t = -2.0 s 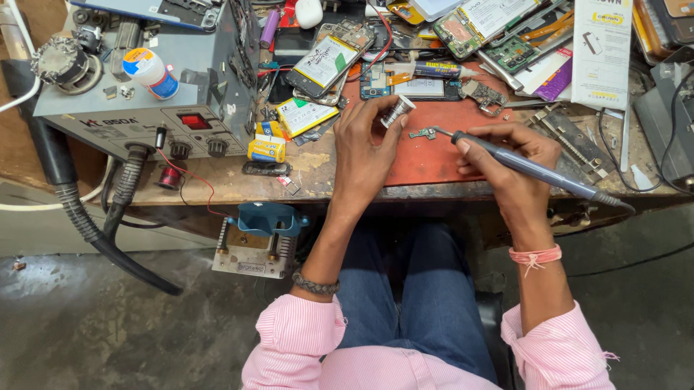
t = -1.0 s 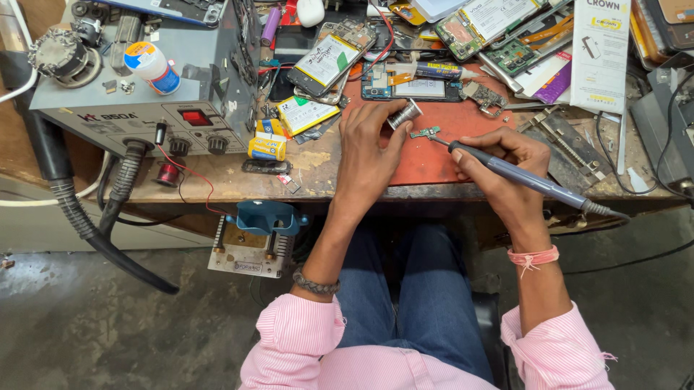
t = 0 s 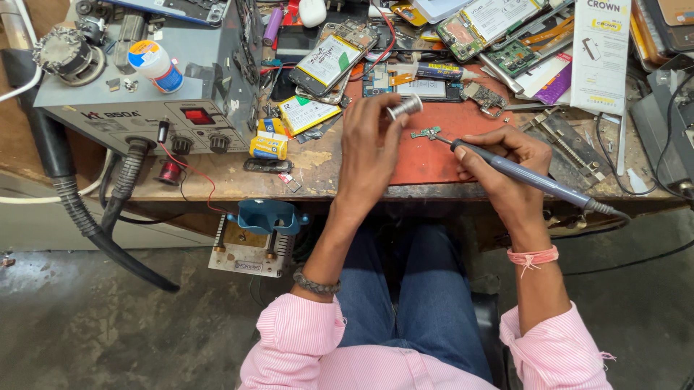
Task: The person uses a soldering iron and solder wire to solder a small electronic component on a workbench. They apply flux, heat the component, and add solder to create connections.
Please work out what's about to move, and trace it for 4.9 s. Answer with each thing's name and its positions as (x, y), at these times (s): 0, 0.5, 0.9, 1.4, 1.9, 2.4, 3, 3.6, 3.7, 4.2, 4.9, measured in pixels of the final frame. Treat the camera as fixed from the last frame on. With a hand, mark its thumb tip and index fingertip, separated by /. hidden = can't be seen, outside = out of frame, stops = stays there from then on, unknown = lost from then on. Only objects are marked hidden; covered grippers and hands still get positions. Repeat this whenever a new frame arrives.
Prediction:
spool of solder wire: (403, 107) (388, 99) (392, 102) (402, 126) (403, 133) (403, 134) (404, 134) (404, 134) (404, 135) (403, 134) (333, 109)
left hand: (402, 120)/(396, 101) (387, 106)/(381, 86) (396, 111)/(388, 98) (420, 134)/(406, 125) (423, 135)/(411, 136) (423, 136)/(411, 136) (423, 135)/(410, 137) (424, 136)/(410, 136) (423, 135)/(410, 136) (423, 136)/(411, 136) (340, 109)/(343, 88)

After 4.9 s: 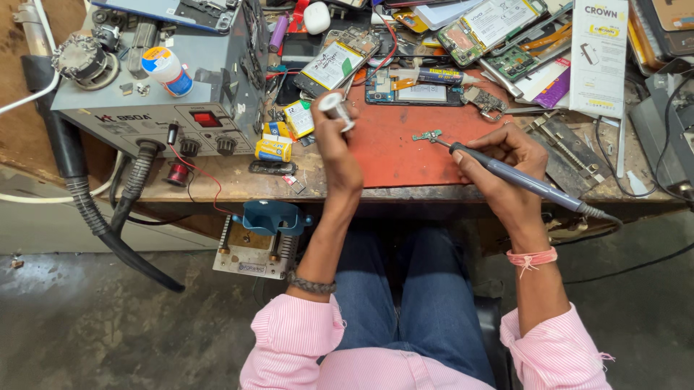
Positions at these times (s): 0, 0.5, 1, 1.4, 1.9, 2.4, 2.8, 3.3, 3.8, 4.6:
spool of solder wire: (336, 113) (389, 117) (382, 112) stops
left hand: (342, 113)/(346, 93) (397, 125)/(387, 106) (382, 129)/(362, 92) (319, 173)/(313, 162) (319, 190)/(311, 177) (325, 187)/(327, 176) (405, 137)/(405, 129) (419, 124)/(426, 110) (427, 134)/(428, 123) (430, 136)/(428, 130)

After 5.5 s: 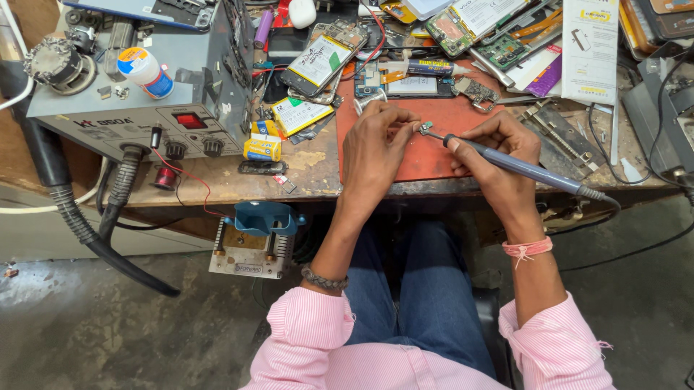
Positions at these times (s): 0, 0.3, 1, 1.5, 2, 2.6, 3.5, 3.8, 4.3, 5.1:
right hand: (453, 140)/(469, 139) (455, 138)/(471, 137) (454, 138)/(471, 138) (456, 137)/(472, 137) (456, 137)/(472, 136) (457, 128)/(459, 118) (460, 125)/(457, 123) (463, 126)/(459, 126) unknown

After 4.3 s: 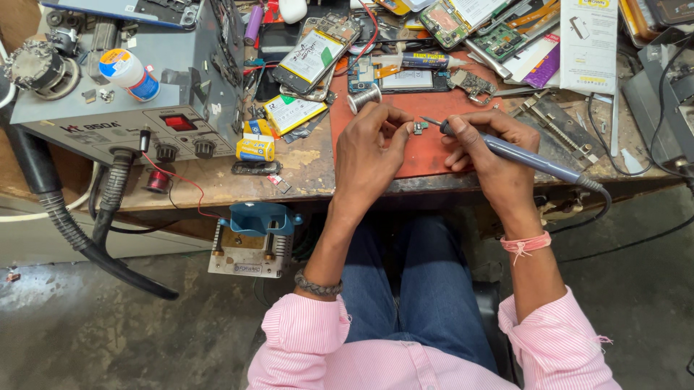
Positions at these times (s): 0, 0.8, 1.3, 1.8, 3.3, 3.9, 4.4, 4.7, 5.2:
blue-grey soldering iron: (507, 151) (507, 151) (506, 151) (507, 153) (514, 160) stops
left hand: (411, 126)/(405, 122) (408, 125)/(402, 122) (406, 123)/(402, 120) (390, 114)/(385, 109) (405, 126)/(400, 115) (403, 128)/(404, 113) (396, 129)/(407, 118) stops

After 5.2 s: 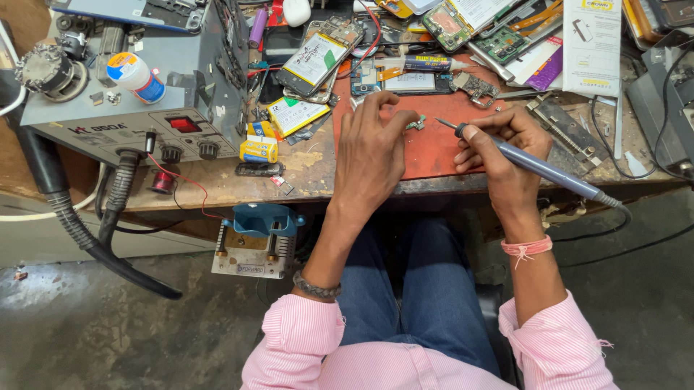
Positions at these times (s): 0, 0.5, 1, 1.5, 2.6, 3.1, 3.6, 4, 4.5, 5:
blue-grey soldering iron: (524, 159) (525, 159) (526, 158) (530, 152) (523, 146) (525, 146) (527, 152) outside outside outside
small green circuit board: (415, 124) (417, 124) (417, 124) (417, 124) (419, 116) (418, 118) (411, 113) stops
left hand: (399, 134)/(412, 118) (394, 126)/(401, 98) (522, 298)/(528, 292) (577, 354)/(588, 344) (413, 128)/(406, 109) (404, 127)/(401, 122) (400, 123)/(406, 103) (403, 123)/(401, 108) (406, 123)/(402, 114) (404, 125)/(400, 114)
right hand: (471, 127)/(476, 127) (472, 126)/(477, 126) (474, 120)/(480, 117) (478, 117)/(482, 112) (469, 120)/(473, 108) (474, 117)/(474, 100) (477, 121)/(474, 109) (678, 119)/(678, 122) outside outside

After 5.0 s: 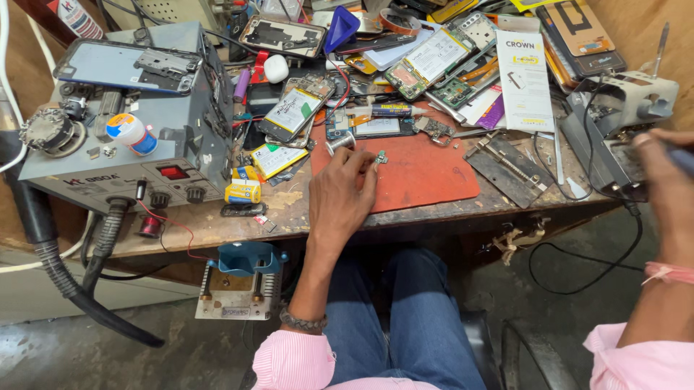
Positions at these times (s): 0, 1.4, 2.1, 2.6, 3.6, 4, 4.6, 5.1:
blue-grey soldering iron: (681, 158) (685, 149) (667, 155) (651, 146) (672, 115) (679, 104) (667, 105) (670, 106)
right hand: (649, 142)/(649, 141) (649, 130)/(644, 142) (638, 148)/(642, 139) (631, 144)/(631, 139) (653, 142)/(662, 138) (661, 122)/(667, 123) (651, 110)/(652, 115) (616, 191)/(643, 177)

